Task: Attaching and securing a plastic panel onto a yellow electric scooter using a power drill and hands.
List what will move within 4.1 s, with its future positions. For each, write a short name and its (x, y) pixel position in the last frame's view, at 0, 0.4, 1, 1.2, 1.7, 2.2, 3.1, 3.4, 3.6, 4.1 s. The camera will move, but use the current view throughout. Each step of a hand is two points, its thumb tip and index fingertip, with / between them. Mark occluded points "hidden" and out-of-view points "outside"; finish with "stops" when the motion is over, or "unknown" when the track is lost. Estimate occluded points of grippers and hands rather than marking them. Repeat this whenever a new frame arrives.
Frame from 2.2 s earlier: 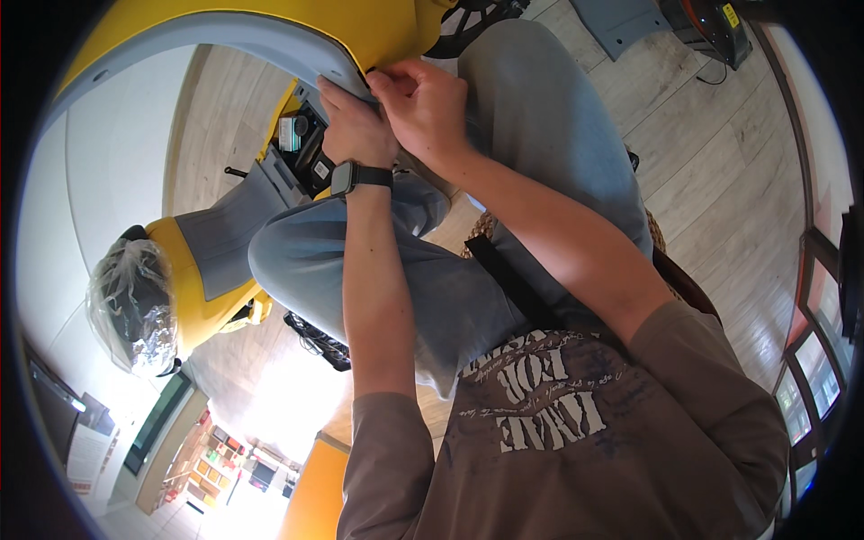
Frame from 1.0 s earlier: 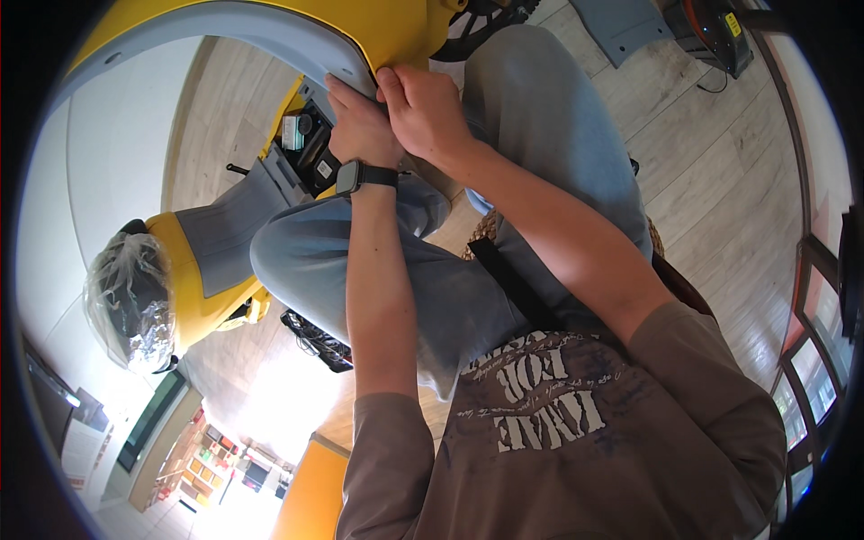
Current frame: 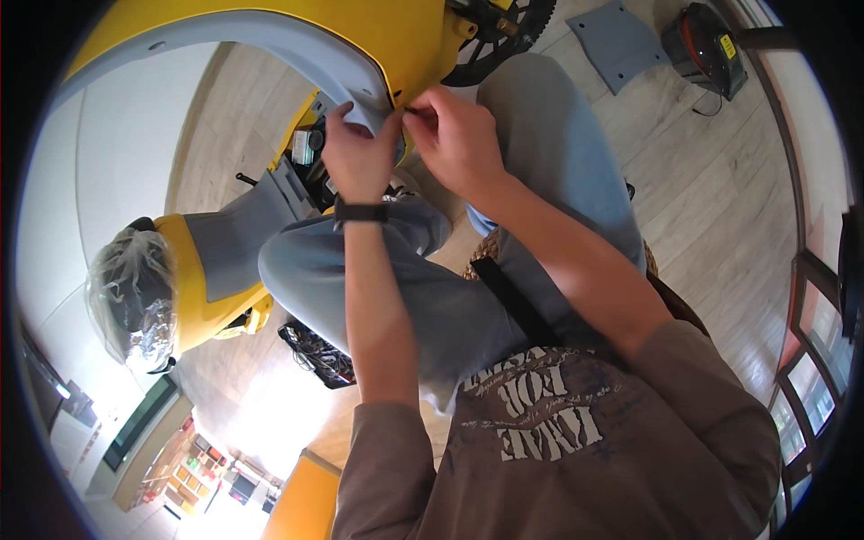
small black plastic piece: hidden (402, 196) (430, 164) (455, 164) (451, 161) (466, 165) (429, 98) (436, 97) (426, 95) (412, 98)
left hand: (391, 111)/(351, 106) (359, 164)/(391, 155) (406, 177)/(397, 164) (421, 176)/(420, 167) (415, 181)/(420, 163) (435, 184)/(435, 171) (426, 113)/(329, 90) (414, 98)/(327, 84) (415, 101)/(324, 87) (413, 108)/(324, 89)
right hand: (407, 116)/(417, 108) (424, 191)/(424, 179) (463, 214)/(470, 203) (464, 193)/(465, 180) (465, 184)/(468, 169) (472, 176)/(484, 146) (442, 102)/(421, 83) (448, 99)/(432, 75) (440, 97)/(426, 72) (425, 103)/(414, 74)

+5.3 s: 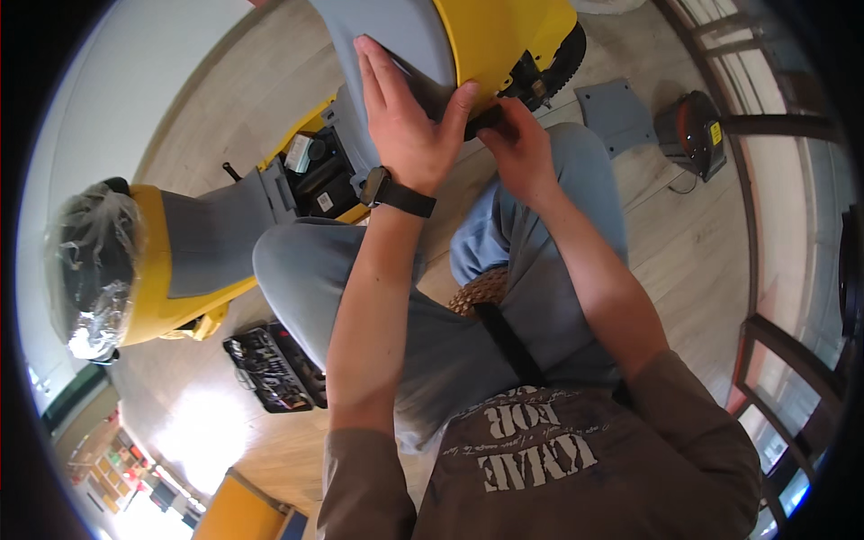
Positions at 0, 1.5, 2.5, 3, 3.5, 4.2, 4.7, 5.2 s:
small black plastic piece: (482, 121) hidden hidden (503, 106) (488, 111) (529, 65) (528, 65) (516, 60)
left hand: (477, 92)/(365, 40) (523, 65)/(393, 35) (497, 86)/(380, 32) (481, 89)/(384, 58) (491, 84)/(370, 51) (469, 93)/(351, 39) unknown
right hand: (482, 131)/(487, 104) (483, 110)/(486, 92) (498, 116)/(498, 98) (495, 119)/(495, 98) (489, 118)/(491, 93) (524, 71)/(514, 60) (520, 69)/(513, 61) (512, 63)/(509, 54)

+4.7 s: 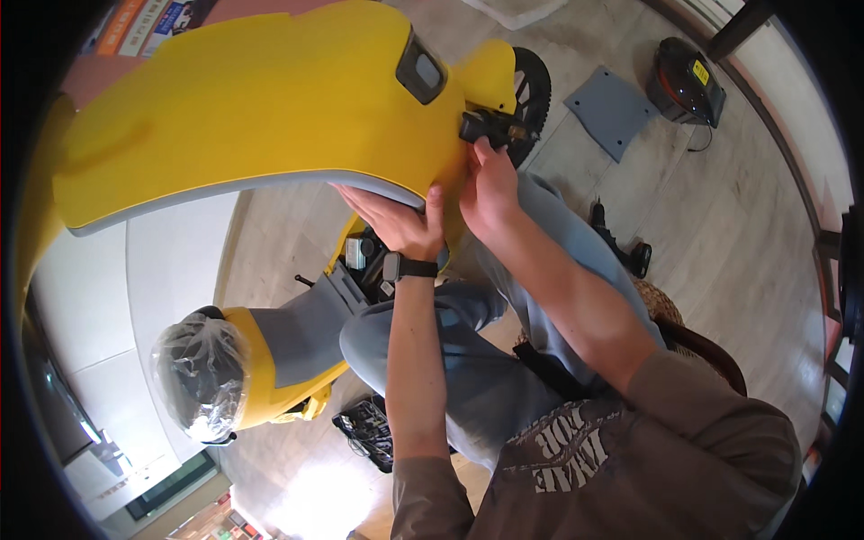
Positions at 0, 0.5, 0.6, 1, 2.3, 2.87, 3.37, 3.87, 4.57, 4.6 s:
small black plastic piece: (483, 128) (470, 130) (469, 130) (476, 154) (452, 212) (447, 218) stops
right hand: (477, 136)/(472, 129) (467, 136)/(465, 127) (466, 136)/(464, 127) (477, 162)/(482, 142) (462, 207)/(454, 192) (459, 221)/(448, 208) (456, 218)/(447, 204) (454, 218)/(453, 201) (455, 222)/(454, 207) (455, 223)/(453, 208)

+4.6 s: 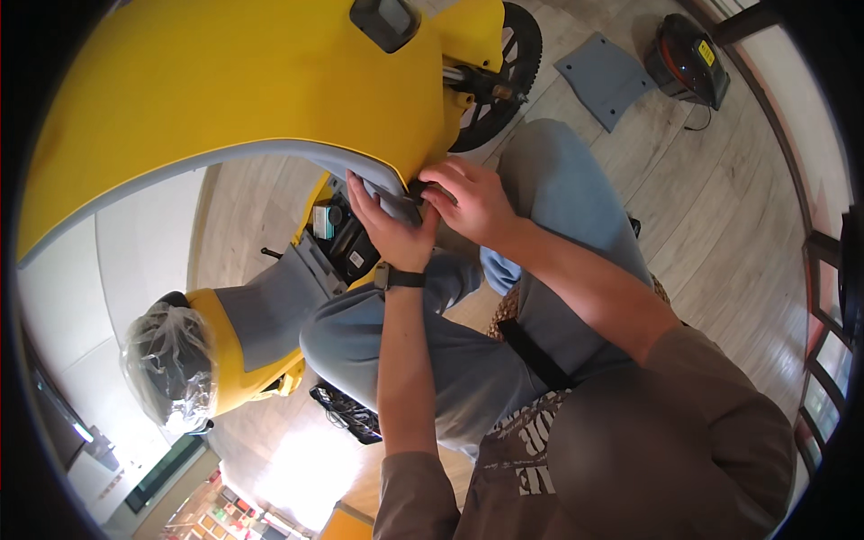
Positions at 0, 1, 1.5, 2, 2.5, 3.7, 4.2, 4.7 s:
left hand: (433, 195)/(350, 175) (420, 201)/(349, 199) (419, 202)/(349, 195) (418, 200)/(356, 191) (418, 199)/(393, 196) (414, 202)/(405, 181) (413, 202)/(409, 182) (417, 194)/(408, 177)

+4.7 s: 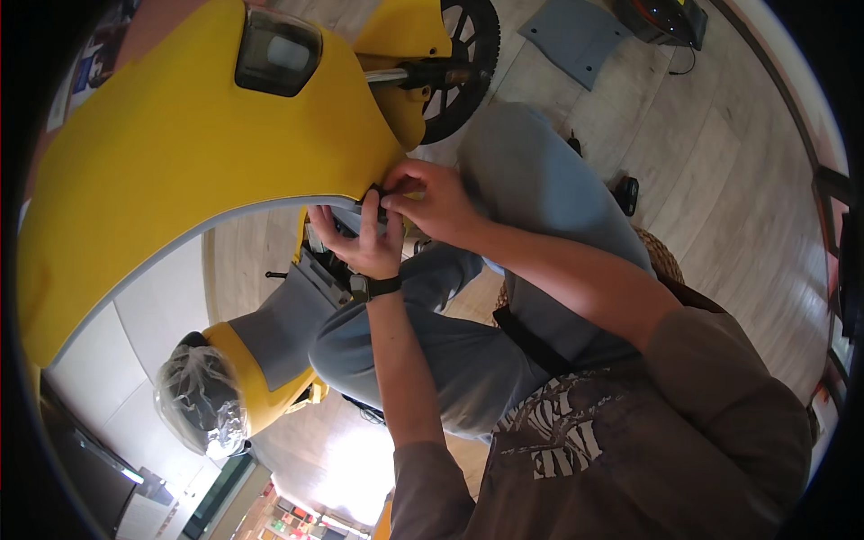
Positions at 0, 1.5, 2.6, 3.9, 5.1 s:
black cordless drill: (618, 192) (618, 192) (599, 133) (512, 208) (500, 211)
left hand: (389, 202)/(372, 189) (371, 204)/(351, 195) (378, 209)/(363, 202) (381, 202)/(367, 189) (378, 203)/(368, 190)
right hand: (387, 201)/(390, 188) (399, 173)/(399, 169) (600, 139)/(600, 117) (518, 185)/(489, 174) (509, 191)/(488, 176)

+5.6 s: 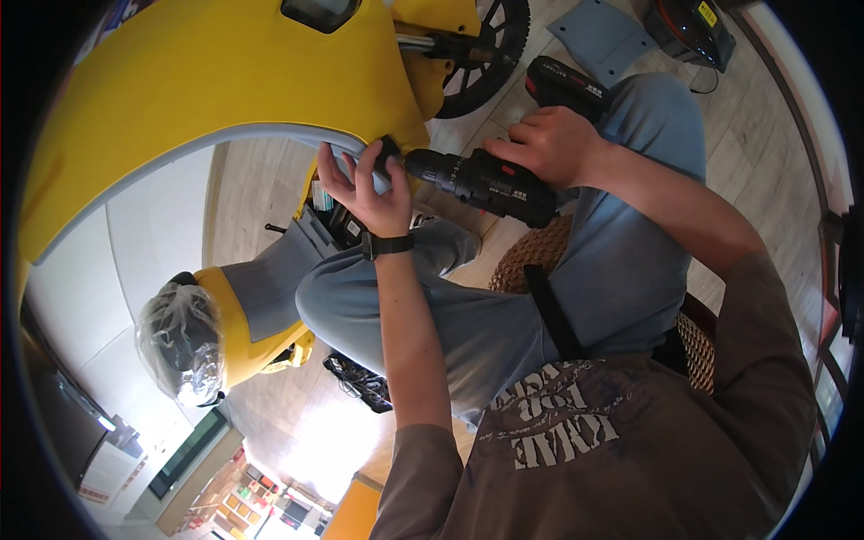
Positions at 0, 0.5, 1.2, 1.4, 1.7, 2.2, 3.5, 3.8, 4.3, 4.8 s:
left hand: (388, 158)/(380, 142) (391, 158)/(379, 144) (391, 158)/(381, 142) (391, 159)/(381, 143) (392, 158)/(380, 144) (392, 158)/(379, 143) (397, 160)/(379, 144) (396, 161)/(380, 144) (396, 160)/(380, 144) (395, 161)/(364, 154)

